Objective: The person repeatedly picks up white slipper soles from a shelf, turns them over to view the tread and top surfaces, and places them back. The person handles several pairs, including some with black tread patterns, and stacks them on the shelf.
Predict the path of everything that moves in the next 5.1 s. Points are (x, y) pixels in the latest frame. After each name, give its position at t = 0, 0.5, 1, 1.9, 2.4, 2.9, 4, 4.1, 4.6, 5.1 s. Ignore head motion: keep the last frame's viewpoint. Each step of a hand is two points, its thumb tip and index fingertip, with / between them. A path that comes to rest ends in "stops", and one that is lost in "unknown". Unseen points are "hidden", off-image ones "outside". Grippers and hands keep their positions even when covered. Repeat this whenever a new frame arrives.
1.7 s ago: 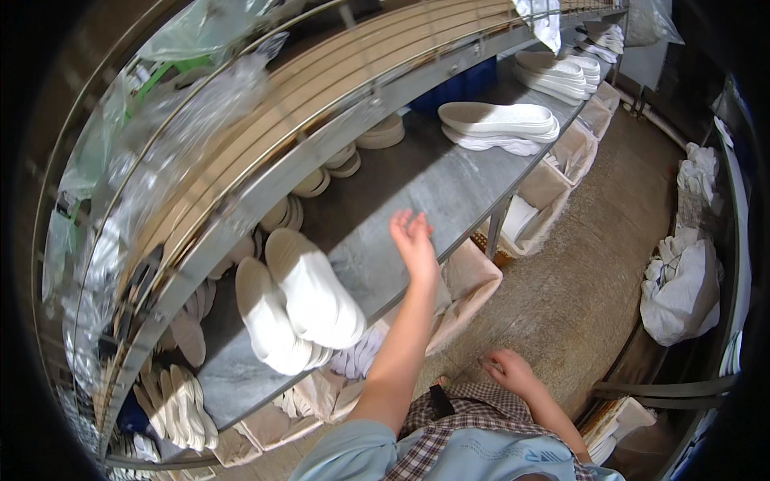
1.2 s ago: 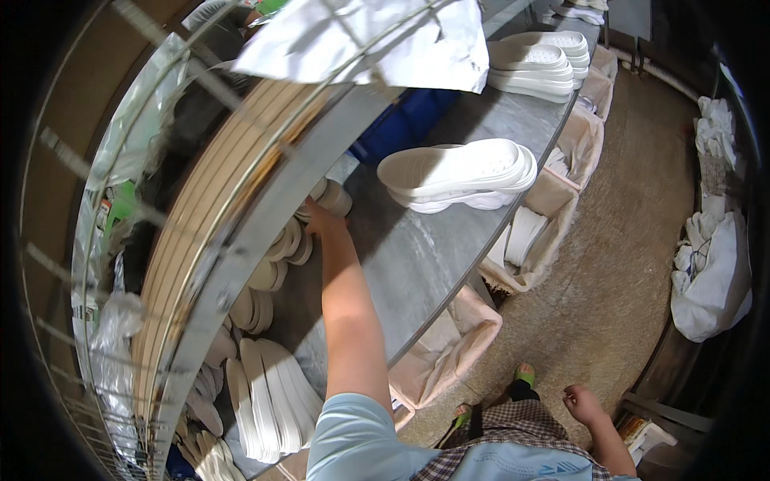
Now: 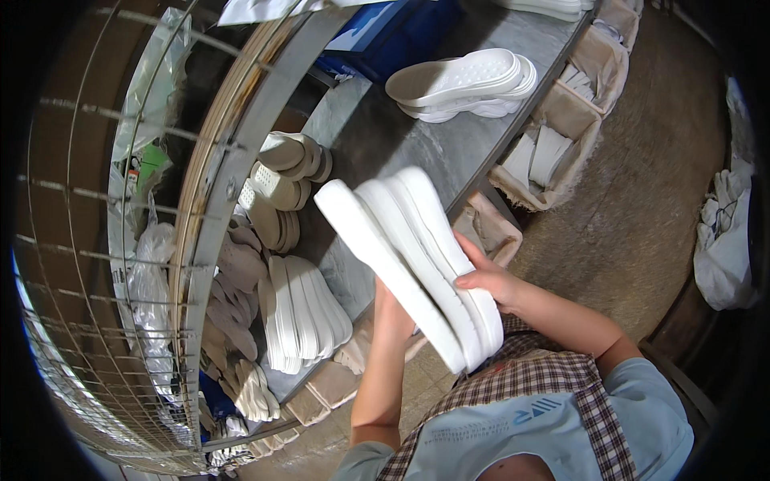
white sole with black tread tips: (448, 259) (473, 249) (481, 266) (462, 261) (479, 228) (499, 212) (505, 255) (499, 257) (495, 247) (479, 262)
white sole with black tread tips: (433, 265) (461, 245) (470, 249) (450, 246) (453, 225) (458, 218) (493, 252) (492, 257) (483, 247) (473, 261)
white sole with black tread tips: (419, 269) (436, 254) (443, 250) (427, 254) (420, 240) (422, 251) (474, 262) (474, 265) (464, 260) (448, 278)
white sole with black tread tips: (389, 271) (373, 300) (377, 307) (351, 322) (339, 325) (346, 343) (399, 338) (397, 341) (387, 333) (370, 353)
left hand: (400, 262)/(410, 246) (424, 227)/(446, 217) (420, 214)/(445, 207) (415, 234)/(440, 218) (406, 231)/(419, 208) (404, 245)/(413, 218) (435, 280)/(415, 249) (438, 284)/(435, 251) (424, 287)/(441, 260) (435, 293)/(450, 266)
right hand: (457, 279)/(446, 231) (461, 265)/(467, 198) (456, 211)/(434, 229) (454, 269)/(458, 213) (471, 315)/(472, 226) (481, 299)/(478, 226) (516, 307)/(507, 222) (515, 315)/(503, 227) (509, 331)/(497, 241) (511, 339)/(495, 256)

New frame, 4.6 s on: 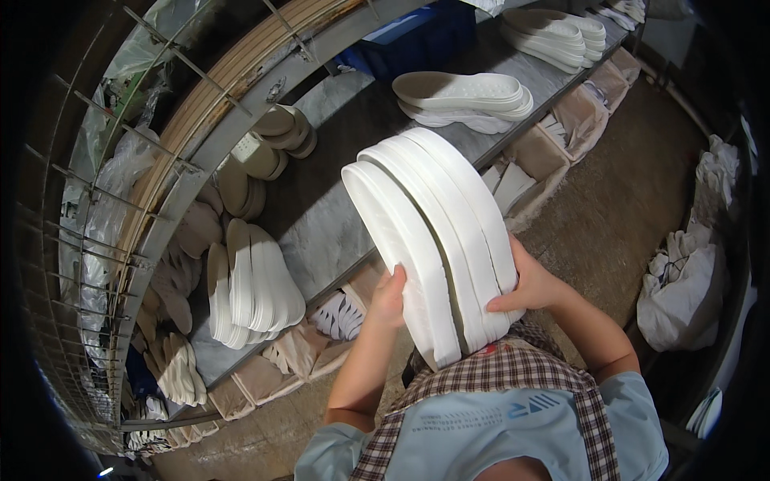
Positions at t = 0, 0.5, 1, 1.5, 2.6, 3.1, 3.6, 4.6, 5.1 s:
white sole with black tread tips: (488, 220) (478, 228) (469, 241) (381, 255) (402, 167) (395, 190) stops
white sole with black tread tips: (466, 231) (456, 241) (448, 254) hidden (351, 264) (350, 259) (379, 240) (400, 181) (400, 181)
white sole with black tread tips: (445, 240) (427, 255) (419, 269) hidden hidden hidden (340, 267) (341, 255) (393, 187)
white sole with black tread tips: (408, 257) (401, 270) (397, 285) hidden hidden hidden hidden hidden (345, 245)
left hand: (397, 265)/(415, 244) (410, 271)/(427, 247) (397, 268)/(427, 252) (386, 231)/(412, 217) (330, 257)/(363, 224) (334, 249)/(363, 220) (350, 237)/(379, 212) (331, 240)/(361, 217) (336, 220)/(356, 202)
right hand: (489, 310)/(480, 227) (487, 322)/(479, 238) (479, 339)/(474, 256) (449, 294)/(418, 269) (454, 183)/(425, 184) (457, 226)/(443, 231) (436, 334)/(428, 278) (445, 185)/(453, 180) (441, 228)/(422, 189)

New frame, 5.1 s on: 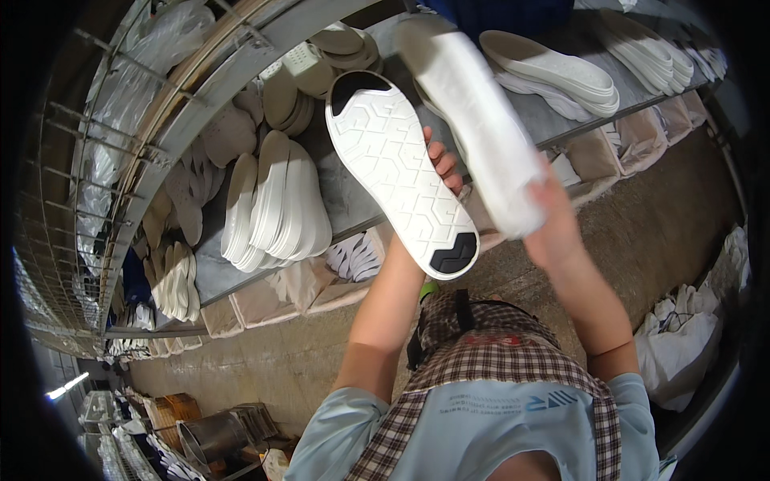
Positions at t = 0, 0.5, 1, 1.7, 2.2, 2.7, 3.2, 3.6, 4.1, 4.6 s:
white sole with black tread tips: (401, 176) (388, 177) (396, 169) (430, 164) (456, 147) (486, 86) (485, 96) stops
stack of white soles: (349, 47) (349, 47) (349, 47) (349, 47) (349, 47) (349, 47) (360, 58) (369, 66) (391, 161) (394, 162)
left hand: (400, 145)/(429, 132) (384, 153)/(420, 134) (391, 145)/(432, 129) (436, 157)/(505, 157) (463, 135)/(474, 114) (358, 64)/(345, 80) (351, 46)/(338, 72) (366, 93)/(356, 95) (390, 263)/(373, 239) (364, 184)/(364, 171)
right hand: (522, 183)/(506, 138) (520, 106)/(501, 115) (521, 117)/(513, 107) (527, 196)/(525, 187) (509, 254)/(532, 191) (522, 91)/(507, 72) (526, 182)/(525, 168) (478, 240)/(474, 232) (440, 194)/(408, 197) (450, 200)/(425, 192)

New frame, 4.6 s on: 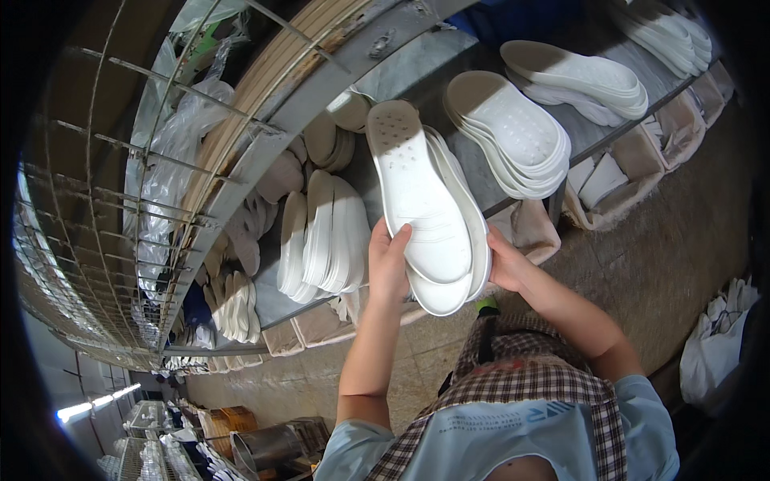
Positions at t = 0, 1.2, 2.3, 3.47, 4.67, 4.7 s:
stack of white soles: (427, 207) (456, 192) outside outside (309, 449) (310, 446)
left hand: (406, 223)/(405, 210) (382, 144)/(368, 145) (350, 414)/(362, 387) (348, 433)/(362, 422) (346, 413)/(346, 391) (348, 412)/(346, 390)
right hand: (487, 231)/(467, 221) (494, 224)/(471, 220) (378, 455)/(372, 393) (343, 413)/(356, 408) (372, 436)/(355, 387) (373, 435)/(356, 386)

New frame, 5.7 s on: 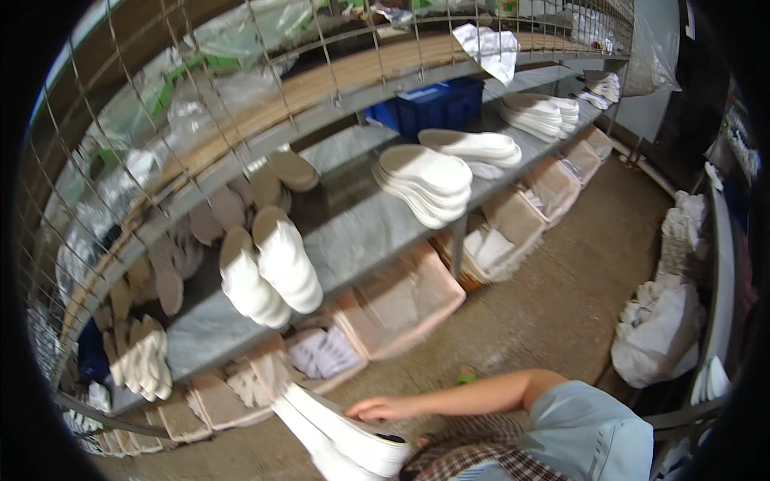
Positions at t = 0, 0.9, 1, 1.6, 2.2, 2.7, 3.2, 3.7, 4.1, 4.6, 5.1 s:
stack of white soles: (340, 438) (388, 388) (393, 386) (404, 377) (404, 365) (403, 360) (369, 381) (389, 386) (465, 331) (522, 263) (361, 251)
left hand: (327, 431)/(348, 414) (364, 397)/(378, 389) (368, 395)/(383, 389) (381, 388)/(397, 383) (400, 356)/(412, 357) (407, 336)/(419, 336) (410, 352)/(422, 347) (414, 360)/(429, 351) (458, 340)/(468, 322) (507, 263)/(505, 257) (338, 247)/(351, 247)
right hand: (358, 420)/(342, 417) (419, 381)/(404, 375) (424, 379)/(409, 371) (435, 371)/(420, 368) (432, 361)/(416, 358) (434, 369)/(416, 353) (405, 404)/(384, 373) (420, 410)/(403, 376) (492, 357)/(474, 326) (555, 293)/(531, 268) (512, 302)/(485, 297)

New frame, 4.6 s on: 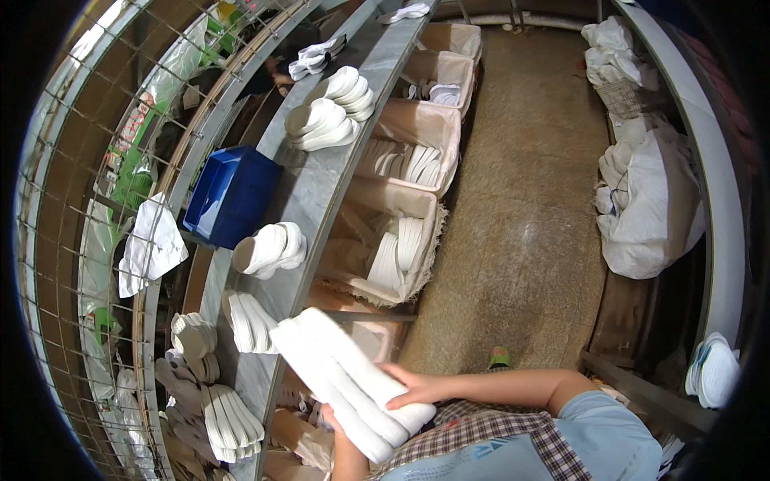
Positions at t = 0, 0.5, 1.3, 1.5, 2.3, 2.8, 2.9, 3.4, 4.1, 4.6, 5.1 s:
stack of white soles: (349, 382) (254, 415) hidden hidden hidden hidden hidden hidden hidden hidden hidden
stack of black-treaded white soles: (443, 94) (443, 94) (443, 94) (443, 94) (443, 94) (443, 94) (443, 94) (443, 94) (443, 68) (491, 44) (459, 24)
left hand: (323, 405)/(343, 369) (238, 427)/(248, 414) (377, 359)/(381, 365) (420, 276)/(424, 284) (474, 120)/(467, 128) (451, 101)/(438, 98) (440, 102)/(425, 97) (430, 109)/(412, 103) (433, 81)/(416, 74) (481, 37)/(471, 25) (438, 27)/(417, 21)
right hand: (386, 409)/(372, 368) (361, 416)/(356, 399) (531, 234)/(539, 243) (544, 191)/(548, 199) (540, 140)/(544, 144) (569, 128)/(570, 131) (580, 135)/(581, 137) (578, 148)/(578, 150) (540, 106)/(541, 110) (495, 36)/(492, 47) (455, 16)/(445, 28)

